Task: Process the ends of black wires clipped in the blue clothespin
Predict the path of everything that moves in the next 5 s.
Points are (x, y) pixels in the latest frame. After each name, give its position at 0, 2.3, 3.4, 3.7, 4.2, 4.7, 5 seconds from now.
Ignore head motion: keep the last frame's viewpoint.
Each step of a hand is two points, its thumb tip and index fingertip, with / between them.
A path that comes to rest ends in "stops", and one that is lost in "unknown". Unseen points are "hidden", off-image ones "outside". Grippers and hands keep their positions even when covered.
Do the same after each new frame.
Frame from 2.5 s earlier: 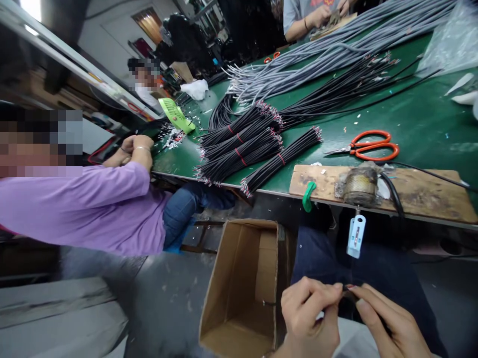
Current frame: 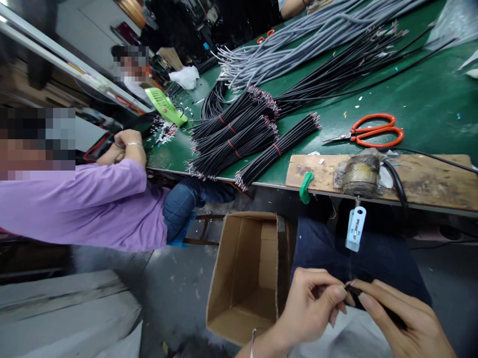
short black wire: (344, 287) (345, 303) (291, 282) (295, 280) (345, 290) (351, 295) (351, 294)
black thread snips: (385, 310) hidden (366, 308) (365, 315) (418, 322) (397, 314) (397, 312)
left hand: (351, 286)/(357, 310) (346, 307)/(350, 313) (338, 306)/(357, 308) (340, 312)/(360, 307) (343, 294)/(354, 290) (352, 299)/(358, 305) (355, 298)/(353, 312)

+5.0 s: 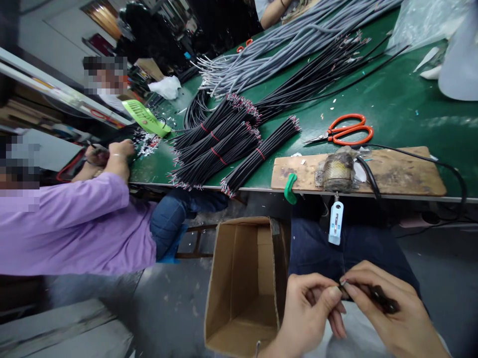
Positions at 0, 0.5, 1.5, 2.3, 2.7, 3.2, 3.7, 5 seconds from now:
short black wire: (338, 286) (335, 284) (335, 281) (339, 285) (341, 285) (341, 285) (341, 283) (326, 286)
black thread snips: (379, 297) (381, 298) (367, 294) (371, 296) (384, 295) (384, 290) (385, 299) (378, 284)
left hand: (341, 289)/(342, 303) (337, 287)/(339, 291) (336, 281)/(341, 289) (337, 280)/(342, 301) (341, 285)/(344, 291) (339, 281)/(344, 298) (338, 286)/(346, 291) (348, 285)/(353, 290)
right hand: (348, 287)/(343, 291) (347, 288)/(341, 283) (353, 287)/(340, 273) (354, 291)/(344, 281) (346, 286)/(337, 286) (347, 284)/(339, 286) (348, 287)/(343, 287) (351, 279)/(351, 288)

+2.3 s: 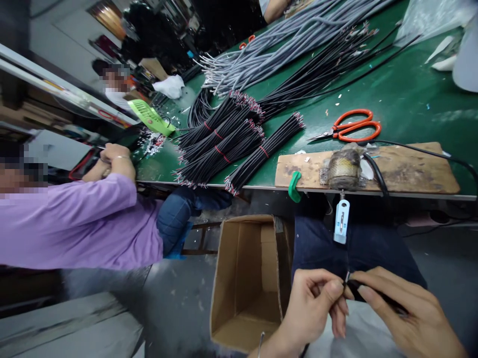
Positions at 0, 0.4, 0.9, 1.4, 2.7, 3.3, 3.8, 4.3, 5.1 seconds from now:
short black wire: (344, 284) (346, 284) (346, 284) (346, 283) (331, 285) (350, 284) (353, 284) (346, 282) (354, 290)
black thread snips: (377, 296) (391, 296) (391, 290) (392, 299) (384, 284) (392, 298) (389, 310) (399, 301) (394, 338)
left hand: (342, 279)/(347, 301) (347, 285)/(349, 290) (344, 280)/(349, 298) (343, 285)/(352, 291) (353, 285)/(359, 289) (349, 278)/(346, 289) (353, 279)/(352, 289) (342, 279)/(352, 288) (348, 298)/(343, 290)
right hand: (360, 290)/(349, 280) (351, 285)/(342, 285) (352, 283)/(344, 286) (353, 286)/(348, 287) (357, 278)/(357, 287) (361, 285)/(353, 275) (362, 285)/(359, 283) (366, 277)/(361, 277) (359, 302)/(355, 295)

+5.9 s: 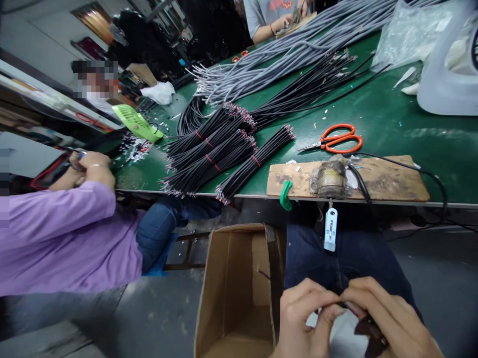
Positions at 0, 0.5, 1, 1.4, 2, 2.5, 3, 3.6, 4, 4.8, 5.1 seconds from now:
short black wire: (338, 304) (337, 304) (336, 304) (340, 294) (337, 294) (337, 293) (335, 291) (318, 267) (326, 256) (320, 265) (259, 261)
black thread snips: (371, 333) (387, 307) (380, 337) (356, 310) (356, 308) (359, 307) (366, 297) (350, 218) (349, 221) (362, 264) (333, 290)
right hand: (370, 314)/(343, 300) (365, 286)/(356, 278) (372, 311)/(348, 300) (351, 302)/(339, 288) (347, 299)/(338, 285) (344, 294)/(338, 285) (338, 286)/(340, 295) (330, 213)/(323, 233) (345, 214)/(321, 234) (331, 265)/(322, 267) (317, 283)/(307, 299)

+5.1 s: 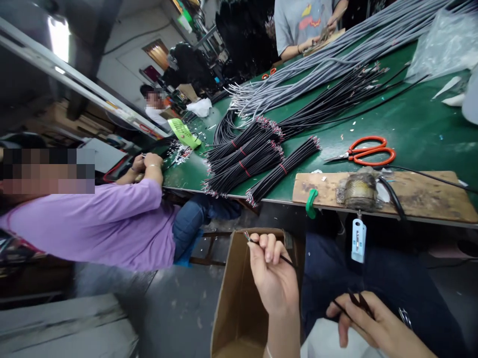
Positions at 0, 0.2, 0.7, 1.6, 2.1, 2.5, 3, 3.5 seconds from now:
short black wire: (288, 262) (281, 261) (312, 284) (353, 296) (351, 294) (351, 289) (357, 296) (340, 280)
black thread snips: (360, 306) (387, 298) (388, 313) (388, 311) (401, 294) (395, 322) (408, 317) (382, 231)
left hand: (254, 239)/(257, 242) (241, 243)/(243, 246) (269, 256)/(244, 249) (352, 295)/(357, 301) (347, 293)/(348, 302) (354, 293)/(357, 306) (357, 301)/(357, 297) (350, 279)/(355, 277)
right hand: (342, 295)/(330, 312) (352, 290)/(344, 285) (352, 297)/(351, 300) (362, 295)/(358, 300) (369, 279)/(364, 283) (362, 300)/(356, 294) (362, 296)/(359, 298) (361, 228)/(363, 243)

